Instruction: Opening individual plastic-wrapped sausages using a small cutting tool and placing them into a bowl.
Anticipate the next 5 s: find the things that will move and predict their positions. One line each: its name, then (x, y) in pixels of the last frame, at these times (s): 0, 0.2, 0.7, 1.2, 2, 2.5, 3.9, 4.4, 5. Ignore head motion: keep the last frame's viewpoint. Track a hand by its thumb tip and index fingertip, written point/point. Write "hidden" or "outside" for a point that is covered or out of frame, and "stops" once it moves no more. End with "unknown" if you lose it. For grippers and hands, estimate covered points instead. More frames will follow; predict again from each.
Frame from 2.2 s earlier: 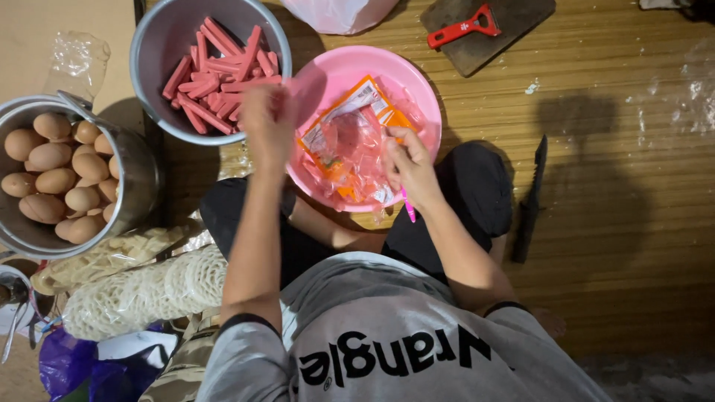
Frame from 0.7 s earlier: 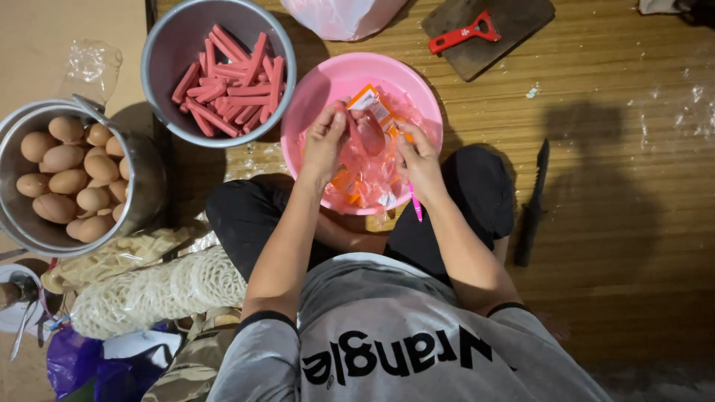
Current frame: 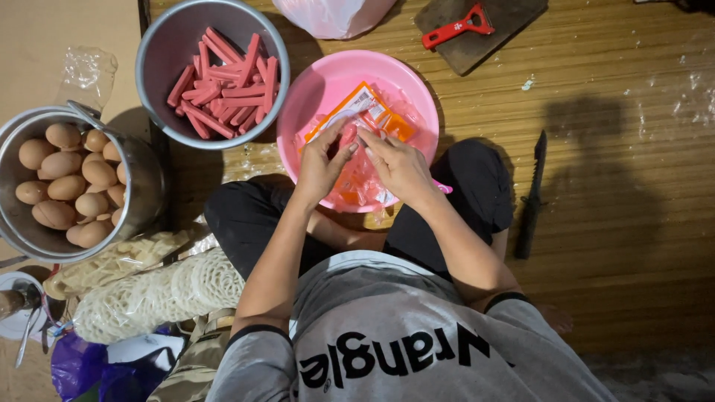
small knife with pink handle: (411, 170) (414, 169) (403, 179) (391, 183) (389, 188) (388, 192) (391, 187) (410, 179) (377, 185)
long pink sausage: (347, 136) (349, 137) (355, 138) (352, 136) (348, 137) (343, 135) (330, 129) (262, 121) (341, 141)
left hand: (359, 146)/(352, 113) (359, 145)/(352, 127) (362, 145)/(360, 131) (361, 145)/(354, 129) (357, 145)/(353, 131) (339, 138)/(335, 124) (328, 125)/(338, 119) (223, 126)/(229, 115) (320, 114)/(334, 108)
right hand: (367, 151)/(355, 131) (367, 156)/(356, 137) (385, 137)/(375, 125) (377, 144)/(367, 128) (373, 146)/(363, 131) (370, 150)/(365, 142) (377, 147)/(369, 135) (397, 136)/(392, 127) (350, 165)/(344, 137)

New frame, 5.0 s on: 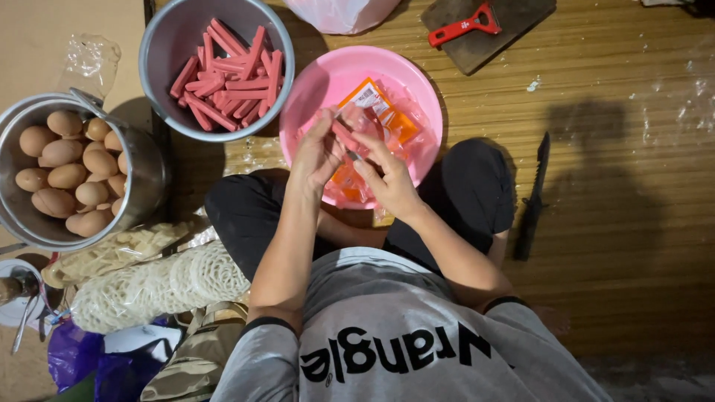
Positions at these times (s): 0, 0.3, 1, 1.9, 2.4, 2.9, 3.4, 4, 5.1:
small knife with pink handle: (382, 182) (375, 187) (410, 174) (417, 176) (401, 170) (411, 175) (407, 155) (391, 184) (389, 191)
long pink sausage: (346, 137) (334, 131) (224, 80) (202, 92) stops
long pink sausage: hidden hidden hidden hidden (345, 137) (352, 136) (357, 144) (351, 138) (328, 129)
left hand: (326, 110)/(339, 104) (323, 114)/(335, 105) (233, 67)/(226, 43) (374, 137)/(370, 125) (340, 121)/(338, 105) (362, 138)/(359, 121) (364, 145)/(366, 133) (358, 143)/(352, 132) (317, 115)/(316, 101)
right hand: (356, 161)/(350, 133) (351, 176)/(347, 146) (397, 140)/(392, 121) (406, 130)/(403, 134) (397, 140)/(390, 130) (369, 154)/(359, 132) (391, 135)/(385, 110) (366, 148)/(357, 128) (374, 149)/(364, 138)

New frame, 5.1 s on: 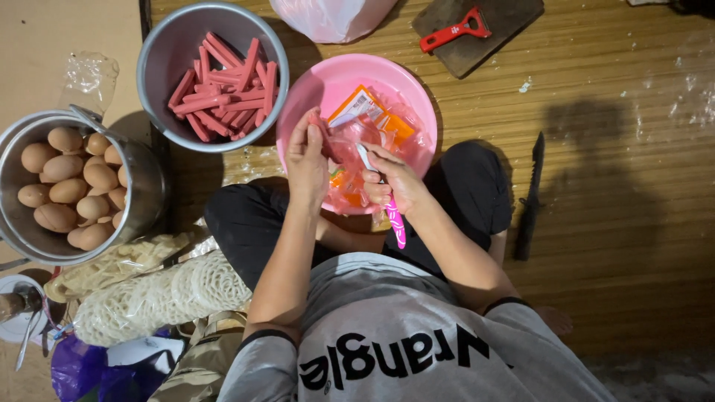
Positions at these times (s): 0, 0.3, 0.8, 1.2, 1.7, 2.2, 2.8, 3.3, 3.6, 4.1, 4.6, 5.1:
small knife with pink handle: (387, 195) (388, 186) (391, 185) (402, 183) (398, 181) (411, 175) (394, 184) (383, 186) (385, 173) (402, 135) (455, 117) (500, 94)
long pink sausage: (324, 136) (333, 134) (346, 138) (320, 125) (309, 128) (306, 131) (284, 121) (263, 116) (224, 76) (227, 61) stops
orange and white sausage packet: (362, 126) (362, 126) (362, 126) (362, 126) (362, 126) (362, 126) (362, 126) (362, 126) (362, 126) (353, 124) (353, 118) (355, 112)
left hand: (313, 123)/(312, 109) (335, 134)/(340, 132) (352, 143)/(353, 130) (313, 120)/(321, 118) (276, 122)/(278, 130) (281, 121)/(282, 129) (250, 119)/(248, 106) (222, 104)/(223, 79) (211, 85)/(175, 71) (331, 164)/(343, 149) (337, 147)/(338, 139) (324, 165)/(332, 130)
right hand: (371, 154)/(360, 145) (373, 147)/(366, 128) (376, 147)/(370, 136) (390, 139)/(385, 128) (382, 145)/(375, 126) (407, 131)/(400, 118) (379, 149)/(376, 149) (367, 157)/(364, 156) (376, 155)/(373, 152) (402, 115)/(392, 119) (445, 108)/(445, 106) (494, 91)/(501, 80)

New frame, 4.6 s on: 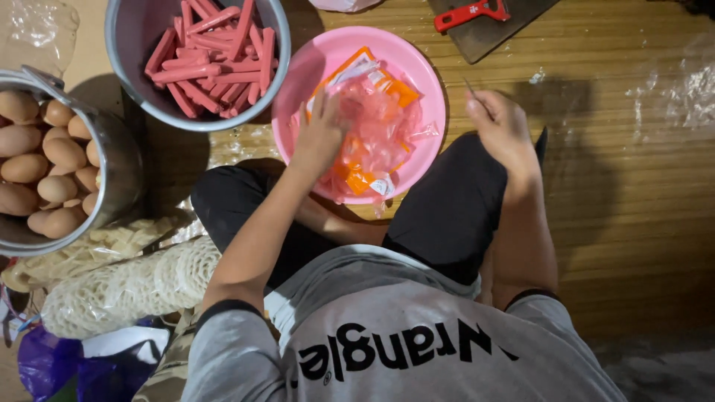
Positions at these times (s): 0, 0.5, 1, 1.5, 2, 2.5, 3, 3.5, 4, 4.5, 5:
small knife with pink handle: (488, 115) (516, 87) (509, 94) stops
orange and white sausage packet: (360, 100) (368, 96) (363, 98) (370, 86) (365, 89) (366, 96) (365, 97) (362, 88) (355, 86) (350, 81) (354, 65)
orange and white sausage packet: (365, 179) (365, 179) (365, 179) (365, 179) (354, 151) (369, 145) (357, 164) (356, 141) (351, 132) (338, 107) (343, 89)
left hand: (341, 133)/(343, 124) (331, 154)/(341, 116) (345, 158)/(305, 109) (338, 96)/(332, 92) (317, 124)/(294, 62) (352, 175)/(353, 177) (330, 125)/(328, 114) (339, 142)/(322, 85) (328, 116)/(327, 84) (341, 131)/(350, 105) (326, 82)/(325, 78)
right hand: (469, 101)/(468, 97) (510, 80)/(519, 69) (423, 81)/(422, 68) (382, 123)/(386, 129) (368, 168)/(346, 147) (365, 180)/(357, 163) (368, 182)/(352, 173) (345, 94)/(350, 107) (359, 93)/(347, 71) (362, 114)/(360, 92) (374, 156)/(367, 154)

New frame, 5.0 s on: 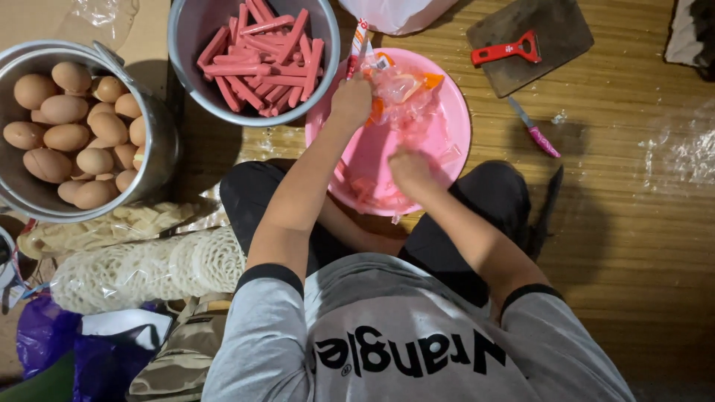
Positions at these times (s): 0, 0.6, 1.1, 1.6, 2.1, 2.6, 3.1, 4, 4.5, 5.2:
small knife with pink handle: (533, 128) (533, 128) (533, 128) (533, 128) (533, 128) (533, 128) (533, 128) (538, 128) (530, 128) (450, 173)
short pink sausage: hidden hidden hidden hidden (399, 171) hidden hidden hidden hidden (387, 159)
orange and white sausage packet: (393, 85) (400, 77) (400, 77) (383, 96) (385, 97) (388, 88) stops
orange and white sausage packet: (380, 105) (385, 98) (386, 99) (374, 124) (373, 135) (359, 123) stops
left hand: (364, 96)/(364, 93) (372, 87)/(377, 79) (376, 82)/(372, 74) (351, 114)/(350, 111) (360, 127)/(369, 115) (371, 149)/(375, 141) (375, 180)/(375, 173) (393, 172)/(392, 170) (401, 186)/(392, 174) (388, 153)/(393, 149)
right hand: (404, 172)/(396, 169) (350, 178)/(350, 179) (414, 129)/(413, 115) (416, 165)/(433, 162) (445, 149)/(441, 142) (409, 169)/(413, 172) (422, 143)/(428, 158) (529, 130)/(535, 121) (531, 129)/(530, 128) (442, 145)/(434, 139)

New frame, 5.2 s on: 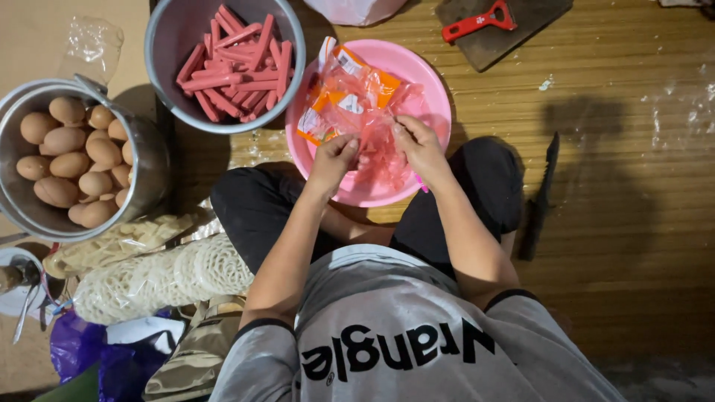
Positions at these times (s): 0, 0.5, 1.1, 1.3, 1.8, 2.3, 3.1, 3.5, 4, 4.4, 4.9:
small knife with pink handle: (409, 153) (410, 148) (430, 167) (430, 166) (407, 176) (400, 170) (404, 173) (404, 172) (402, 174) (431, 159) (391, 168)
short pink sausage: (355, 148) (361, 140) (363, 136) (368, 141) (359, 134) (357, 132) (349, 132) (352, 133) (346, 125) (313, 118) (345, 129)
left hand: (352, 142)/(358, 138) (371, 136)/(370, 144) (367, 141)/(365, 130) (370, 149)/(372, 139) (365, 138)/(363, 126) (364, 132)/(361, 118) (346, 127)/(357, 138) (347, 127)/(360, 134) (343, 119)/(350, 115) (281, 115)/(298, 104) (322, 112)/(333, 103)
right hand: (397, 127)/(389, 121) (390, 128)/(385, 119) (383, 149)/(376, 140) (384, 146)/(379, 133) (378, 139)/(367, 124) (382, 132)/(375, 121) (382, 141)/(369, 122) (382, 137)/(371, 124) (380, 136)/(373, 127) (420, 119)/(415, 107) (364, 149)/(364, 126)

